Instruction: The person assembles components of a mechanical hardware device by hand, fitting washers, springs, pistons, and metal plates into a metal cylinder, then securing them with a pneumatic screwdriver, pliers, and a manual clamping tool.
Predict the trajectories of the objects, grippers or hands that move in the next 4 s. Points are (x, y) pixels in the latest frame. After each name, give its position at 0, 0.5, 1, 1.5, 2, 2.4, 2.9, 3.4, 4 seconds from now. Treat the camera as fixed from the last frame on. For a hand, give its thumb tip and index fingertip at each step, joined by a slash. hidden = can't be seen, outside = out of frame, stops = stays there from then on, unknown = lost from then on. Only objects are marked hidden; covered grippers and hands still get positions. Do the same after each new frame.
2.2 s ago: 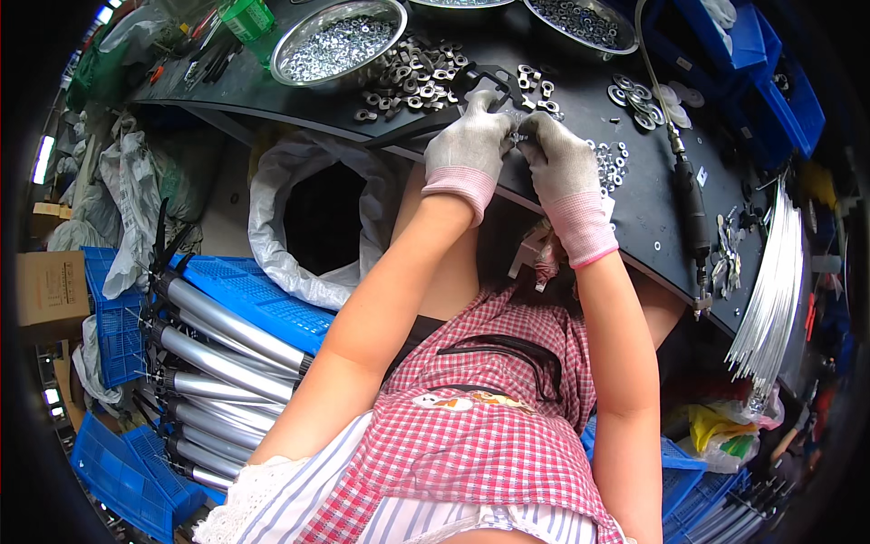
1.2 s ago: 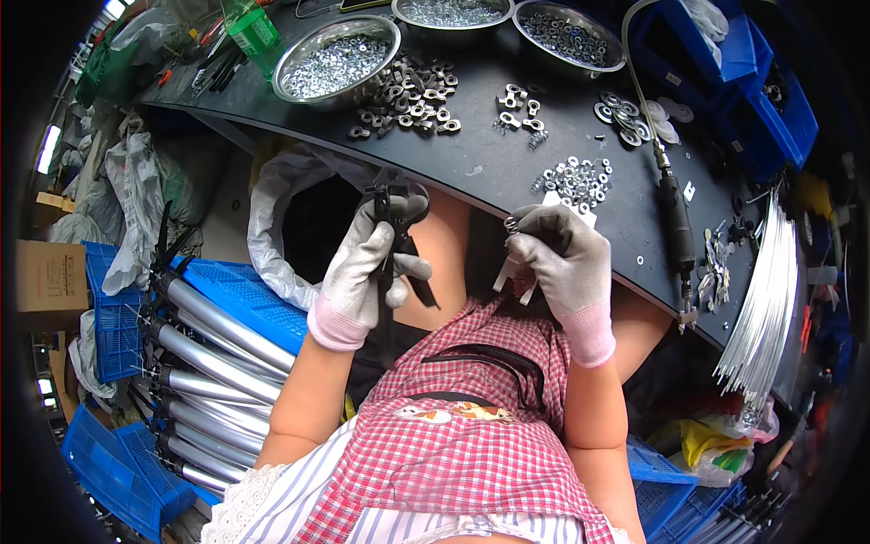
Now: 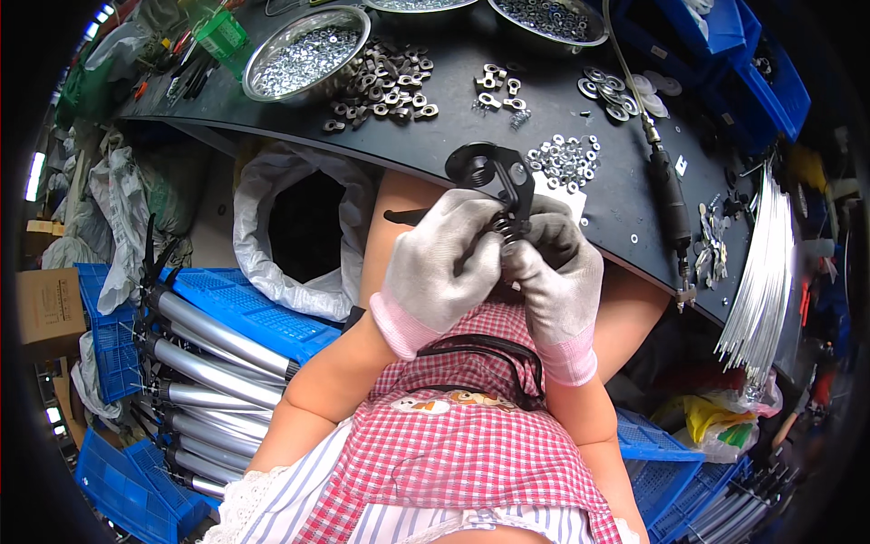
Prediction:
black caulking gun handle frame: (489, 188) (399, 201) (393, 172) (473, 165) (474, 162) (469, 166) (458, 207) (390, 226) (471, 201)
small coil spring: (506, 226) (405, 246) (395, 208) (484, 205) (482, 198) (477, 195) hidden hidden hidden
flat metal release plate: hidden hidden (711, 256) (578, 251) (497, 244) (486, 235) (468, 251) (405, 270) (476, 256)
metal drive link with ring hole: hidden hidden hidden hidden hidden hidden (516, 99) (516, 88) (548, 133)
left hand: (488, 236)/(492, 206) (401, 239)/(406, 221) (390, 207)/(405, 192) (468, 212)/(475, 191) (469, 207)/(479, 187) (466, 209)/(474, 191) (486, 310)/(477, 225) (425, 318)/(397, 236) (447, 269)/(469, 207)
right hand: (502, 245)/(507, 237) (745, 239)/(743, 237) (714, 257)/(723, 267) (586, 251)/(580, 233) (508, 246)/(506, 170) (498, 234)/(503, 165) (475, 264)/(533, 177) (528, 98)/(517, 79) (550, 142)/(547, 132)

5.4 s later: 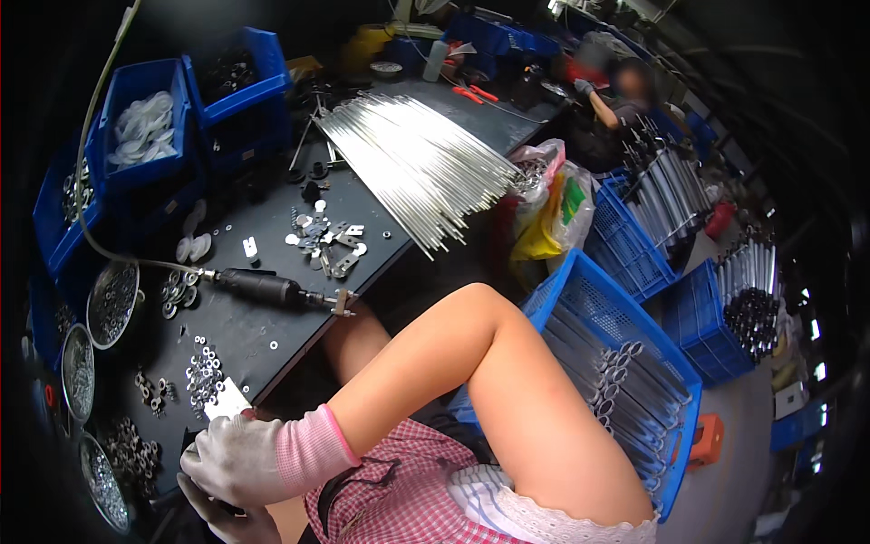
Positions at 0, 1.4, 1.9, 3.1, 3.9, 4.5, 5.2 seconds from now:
black caulking gun handle frame: (190, 456) (223, 468) (203, 482) (184, 442) (188, 456) (204, 457) outside
flat metal release plate: hidden (257, 487) (238, 501) (205, 473) (205, 488) (220, 475) outside
long steel rod: hidden (453, 139) (404, 124) (192, 369) (196, 371) (255, 378) (325, 472)
left hand: (234, 482)/(172, 465) (266, 482)/(210, 466) (251, 496)/(192, 483) (215, 488)/(183, 437) (210, 503)/(179, 447) (225, 482)/(194, 444) outside
right hand: (216, 483)/(214, 466) (453, 154)/(458, 143) (425, 143)/(425, 156) (200, 447)/(193, 435) (232, 379)/(224, 397) (309, 240)/(296, 274) (375, 431)/(378, 424)

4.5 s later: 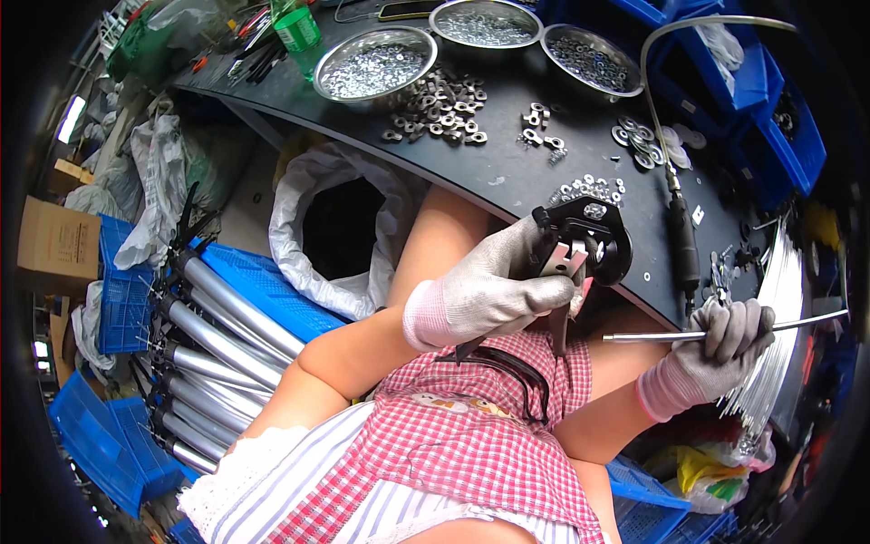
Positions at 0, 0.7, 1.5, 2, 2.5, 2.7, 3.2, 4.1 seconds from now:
black caulking gun handle frame: (578, 248) (463, 357) (547, 233) (507, 246) (504, 238) (501, 159) (477, 138) (420, 272)
flat metal release plate: (560, 269) (437, 373) (488, 304) (514, 267) (549, 283) (570, 281) (571, 297) hidden
metal drive link with ring hole: (594, 211) (574, 213) (553, 216) hidden hidden hidden (512, 185) (512, 185)
long steel rod: (720, 333) (510, 339) (493, 365) stops
left hand: (563, 282)/(580, 227) (431, 399)/(471, 356) (537, 278)/(538, 228) (507, 286)/(501, 236) (505, 280)/(497, 225) (501, 198)/(502, 152) (476, 180)/(481, 151) (388, 252)/(443, 257)
right hand: (776, 327)/(762, 329) (567, 385)/(571, 385) (527, 284)/(547, 265) (506, 283)/(524, 261) (536, 274)/(549, 267) (556, 283)/(568, 273) (555, 299)/(565, 287) (422, 317)/(421, 311)

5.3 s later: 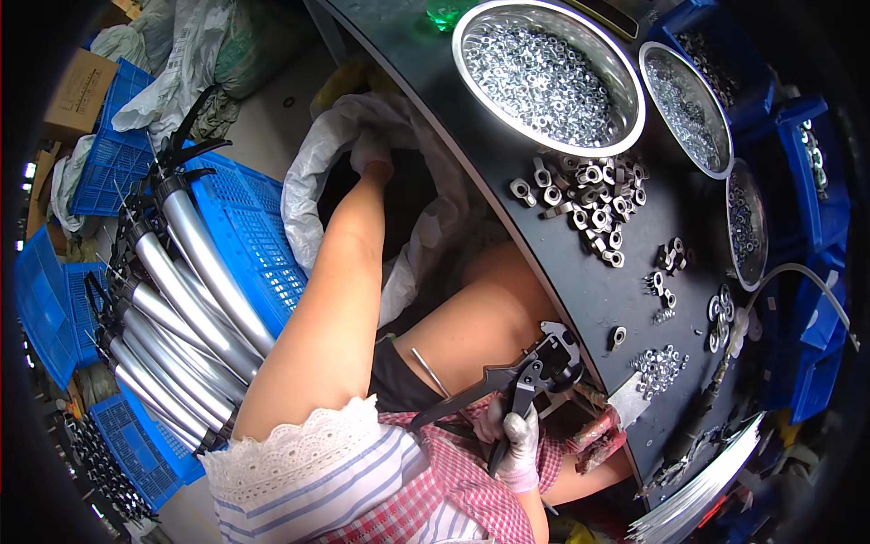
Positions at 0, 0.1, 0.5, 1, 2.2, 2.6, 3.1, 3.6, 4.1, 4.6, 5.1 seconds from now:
black caulking gun handle frame: (533, 371) (541, 375) (538, 399) (582, 446) (580, 499) (546, 467) (590, 450) (595, 444) (592, 438) stops
flat metal release plate: hidden hidden hidden hidden (549, 538) (528, 502) (586, 501) (584, 488) (561, 487) (553, 488) (562, 478)
left hand: (387, 132)/(373, 132) (396, 134)/(382, 130) (456, 258)/(467, 257) (567, 488)/(568, 478) (540, 518)/(582, 468) (535, 467)/(533, 451) (566, 479)/(587, 443) (556, 471)/(585, 452) (562, 466)/(577, 450) stops
right hand: (516, 417)/(501, 402) (518, 419)/(505, 405) (504, 439)/(494, 424) (548, 486)/(534, 453) (526, 532)/(567, 521) (516, 489)/(543, 483) (566, 494)/(583, 480) (568, 475)/(581, 463) (578, 484)/(569, 472) (558, 494)/(563, 471) (550, 478)/(564, 471)

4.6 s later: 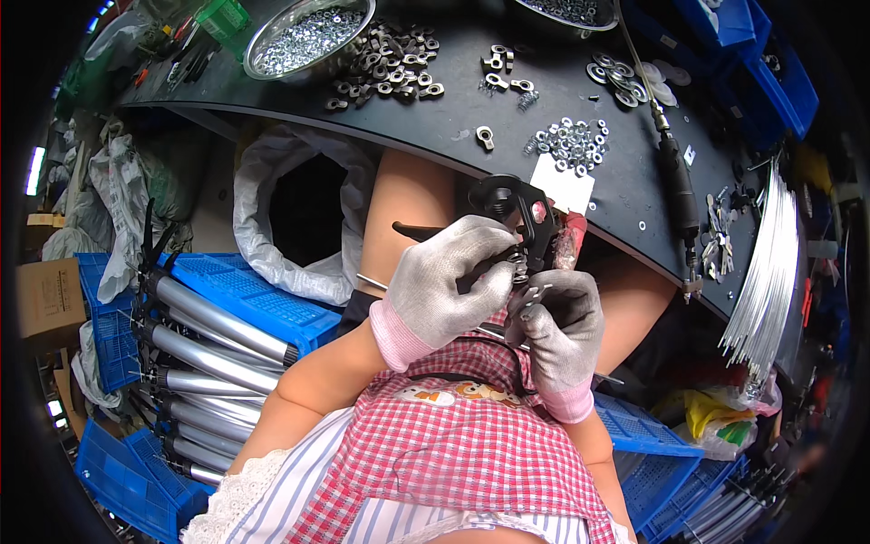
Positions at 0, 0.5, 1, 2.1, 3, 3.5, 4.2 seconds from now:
black caulking gun handle frame: (514, 222) (512, 220) (513, 220) (494, 223) (410, 248) (404, 202) (455, 203)
small coil spring: (519, 267) (520, 260) (525, 263) (502, 249) hidden hidden hidden
flat metal release plate: (525, 307) (531, 294) (536, 289) (497, 295) (426, 271) (418, 237) (471, 257)
left hand: (500, 271)/(506, 246) (506, 267)/(510, 243) (510, 269)/(513, 243) (489, 259)/(492, 241) (423, 301)/(418, 250) (402, 247)/(410, 209) (459, 267)/(465, 195)
right hand: (528, 308)/(527, 287) (517, 301)/(526, 285) (521, 293)/(528, 278) (498, 281)/(535, 300) (500, 167)/(491, 144) (464, 139)/(473, 137) (488, 221)/(487, 204)

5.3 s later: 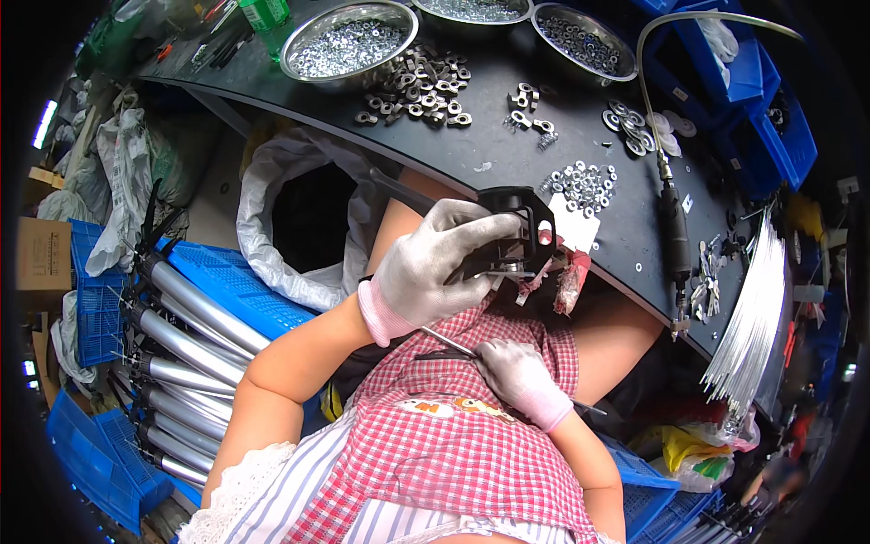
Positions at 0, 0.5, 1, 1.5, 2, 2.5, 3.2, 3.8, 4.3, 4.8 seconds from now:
black caulking gun handle frame: (500, 231) (335, 163) (438, 221) (509, 295) (511, 284) (518, 285) (535, 295) (516, 264) (439, 226) (383, 239)
small coil spring: hidden hidden hidden (463, 280) (473, 268) (484, 266) (496, 281) (483, 245) (395, 196) (341, 214)
flat metal release plate: (506, 275) (344, 194) (404, 245) (452, 302) (461, 287) (472, 285) (485, 296) (471, 261) (384, 210) (330, 227)
metal drive link with ring hole: (513, 252) (481, 239) (440, 223) (522, 293) (520, 278) (530, 277) (540, 295) (525, 256) (442, 211) (388, 237)
long steel rod: (489, 364) (514, 331) (717, 410) (680, 286) (665, 285) (662, 290) (642, 307) (640, 284) (602, 270) (564, 278)
left hand: (478, 276)/(507, 219) (353, 205)/(336, 152) (382, 282)/(425, 198) (410, 306)/(523, 258) (431, 281)/(527, 259) (445, 266)/(541, 263) (466, 280)/(540, 270) (451, 235)/(524, 251) (358, 189)/(451, 200) (290, 235)/(397, 193)
right hand: (481, 362)/(488, 354) (539, 355)/(535, 352) (801, 409)/(793, 419) (777, 294)/(765, 315) (759, 293)/(743, 316) (753, 298)/(738, 320) (738, 321)/(724, 335) (732, 306)/(716, 313) (767, 361)/(768, 340) (719, 343)/(709, 346)

